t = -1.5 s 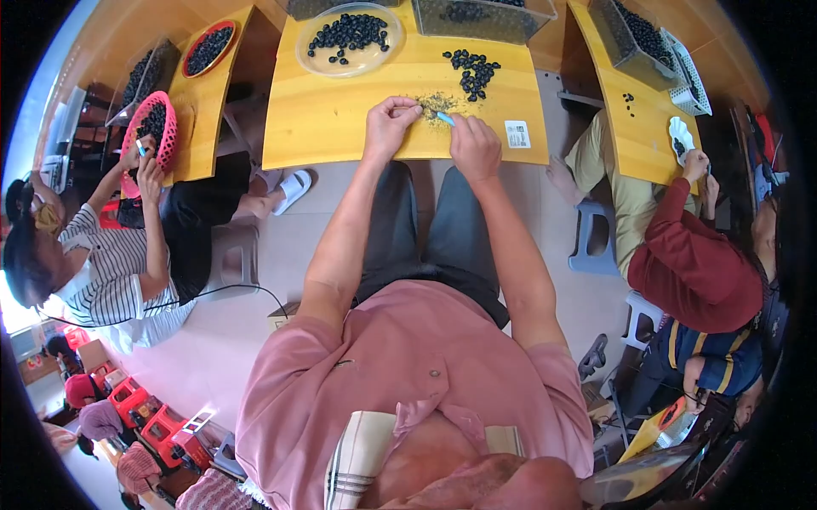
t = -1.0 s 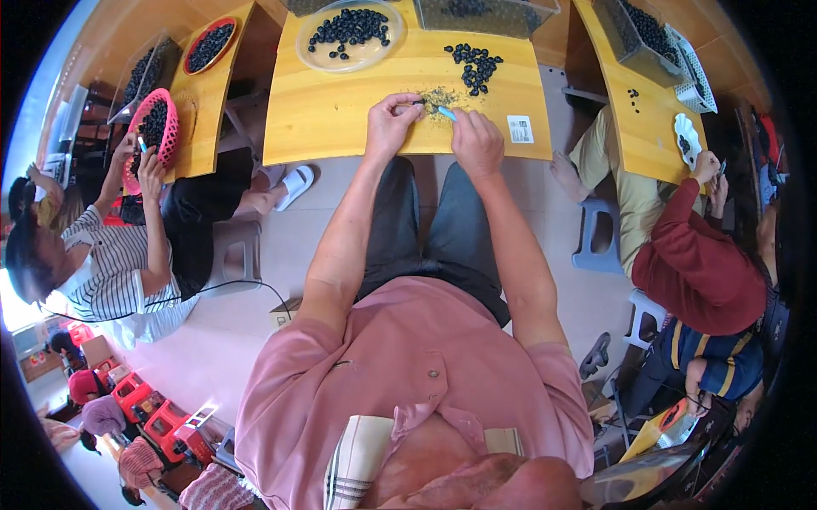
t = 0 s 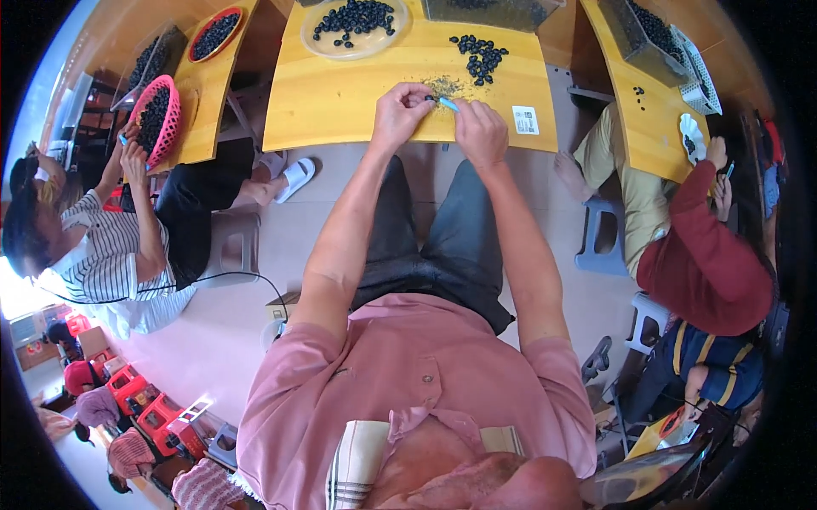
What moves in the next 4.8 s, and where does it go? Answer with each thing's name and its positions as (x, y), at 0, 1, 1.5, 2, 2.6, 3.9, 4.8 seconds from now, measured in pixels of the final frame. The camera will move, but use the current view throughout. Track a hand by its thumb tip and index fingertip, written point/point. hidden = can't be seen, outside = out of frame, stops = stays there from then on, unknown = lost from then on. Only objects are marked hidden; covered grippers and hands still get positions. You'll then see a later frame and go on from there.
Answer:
black oval seed: (429, 98) (431, 100) (432, 100) (419, 84) hidden hidden hidden
black oval seed: (453, 40) (453, 40) (453, 40) (453, 40) (451, 38) (434, 97) (434, 97)
left hand: (431, 102)/(427, 90) (434, 105)/(429, 87) (436, 106)/(431, 88) (418, 86)/(416, 76) (445, 39)/(450, 30) (436, 101)/(432, 89) (437, 101)/(432, 87)

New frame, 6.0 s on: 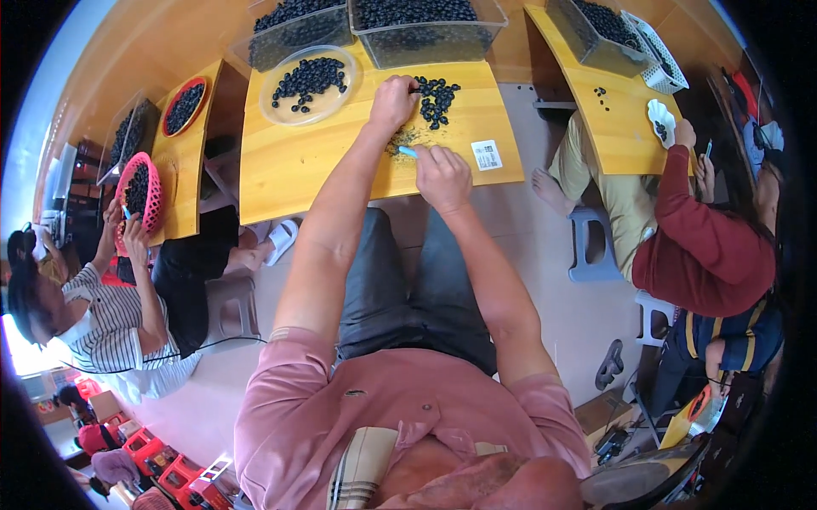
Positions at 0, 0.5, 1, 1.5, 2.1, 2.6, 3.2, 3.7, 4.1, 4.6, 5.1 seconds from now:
black oval seed: (415, 89) (370, 122) (392, 149) (396, 150) (394, 149) hidden hidden hidden hidden hidden hidden
black oval seed: hidden hidden hidden hidden hidden hidden (410, 90) (387, 107) (383, 139) (398, 147) (395, 147)
left hand: (415, 94)/(413, 84) (375, 125)/(372, 118) (395, 155)/(390, 143) (397, 155)/(392, 141) (394, 154)/(390, 141) (332, 80)/(328, 68) (410, 97)/(411, 87) (391, 115)/(388, 105) (386, 145)/(380, 134) (400, 151)/(394, 134) (398, 152)/(396, 136)

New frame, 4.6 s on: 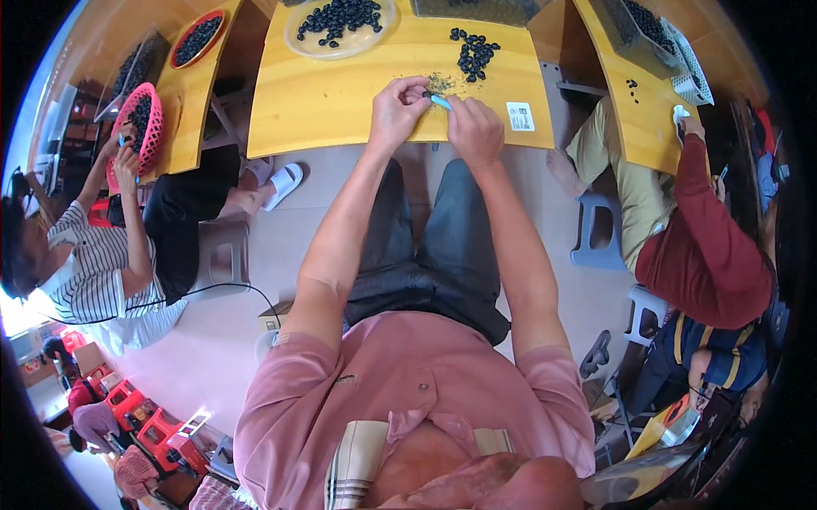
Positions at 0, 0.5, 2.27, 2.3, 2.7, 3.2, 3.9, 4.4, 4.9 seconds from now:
black oval seed: hidden hidden (449, 34) (448, 34) (433, 42) (404, 66) (423, 96) stops
left hand: (428, 99)/(424, 81) (426, 99)/(426, 83) (438, 33)/(442, 27) (443, 34)/(447, 29) (435, 46)/(439, 40) (408, 71)/(404, 64) (425, 101)/(423, 86) (427, 101)/(425, 84) (424, 98)/(419, 80)

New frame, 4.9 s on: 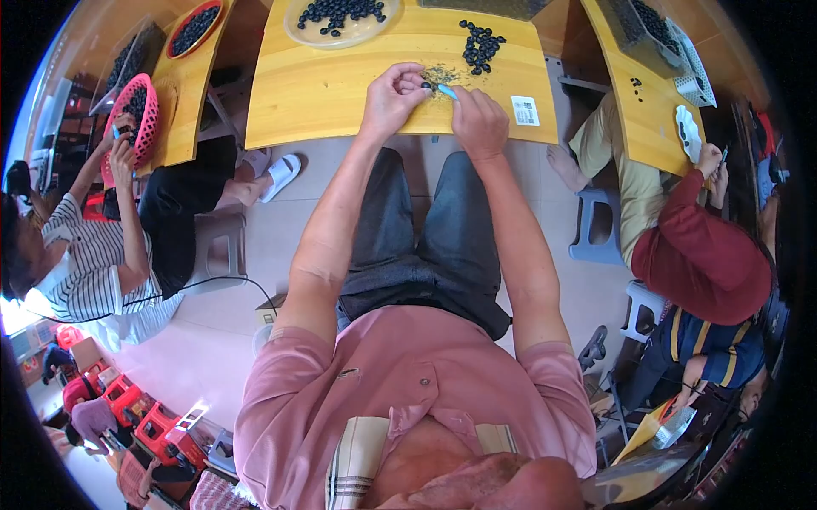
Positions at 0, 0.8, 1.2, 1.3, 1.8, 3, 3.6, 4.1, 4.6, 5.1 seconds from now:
black oval seed: hidden hidden hidden hidden hidden (442, 36) (429, 49) (419, 79) (426, 87) (427, 89)
left hand: (429, 90)/(423, 71) (428, 92)/(427, 75) (427, 92)/(429, 79) (428, 91)/(429, 79) (385, 48)/(383, 38) (441, 40)/(437, 33) (428, 53)/(427, 46) (421, 82)/(417, 75) (429, 93)/(425, 80) (430, 93)/(426, 77)

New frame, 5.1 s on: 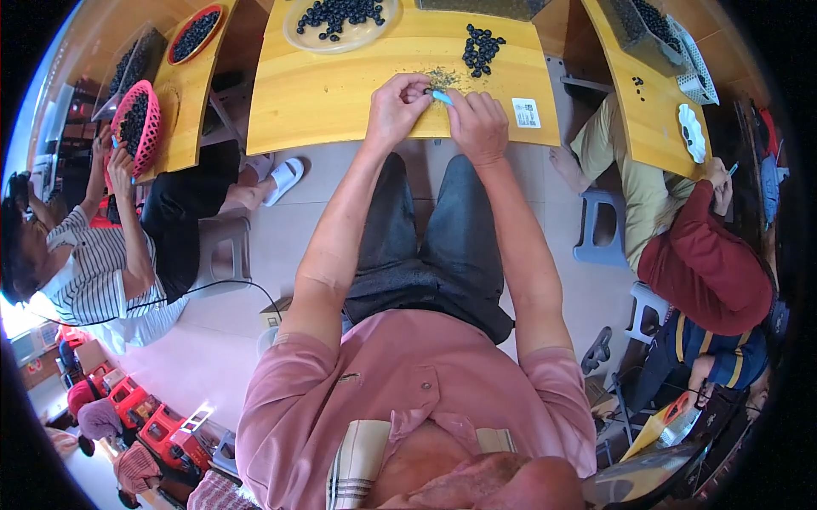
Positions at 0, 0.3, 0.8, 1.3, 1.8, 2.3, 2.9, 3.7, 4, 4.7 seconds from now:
black oval seed: hidden hidden hidden hidden hidden hidden hidden hidden (462, 51) (393, 65)

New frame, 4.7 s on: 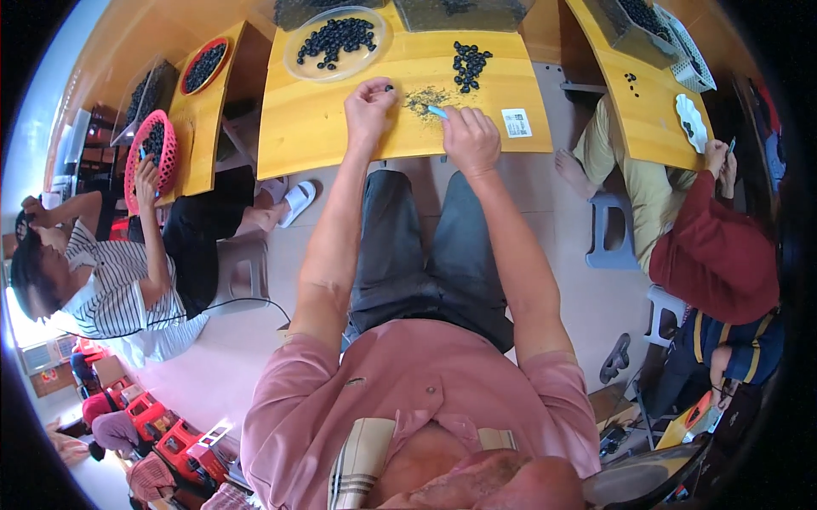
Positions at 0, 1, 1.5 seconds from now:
black oval seed: (388, 88) (421, 109) (423, 109)
left hand: (394, 90)/(390, 82) (423, 113)/(419, 98) (425, 115)/(420, 97)

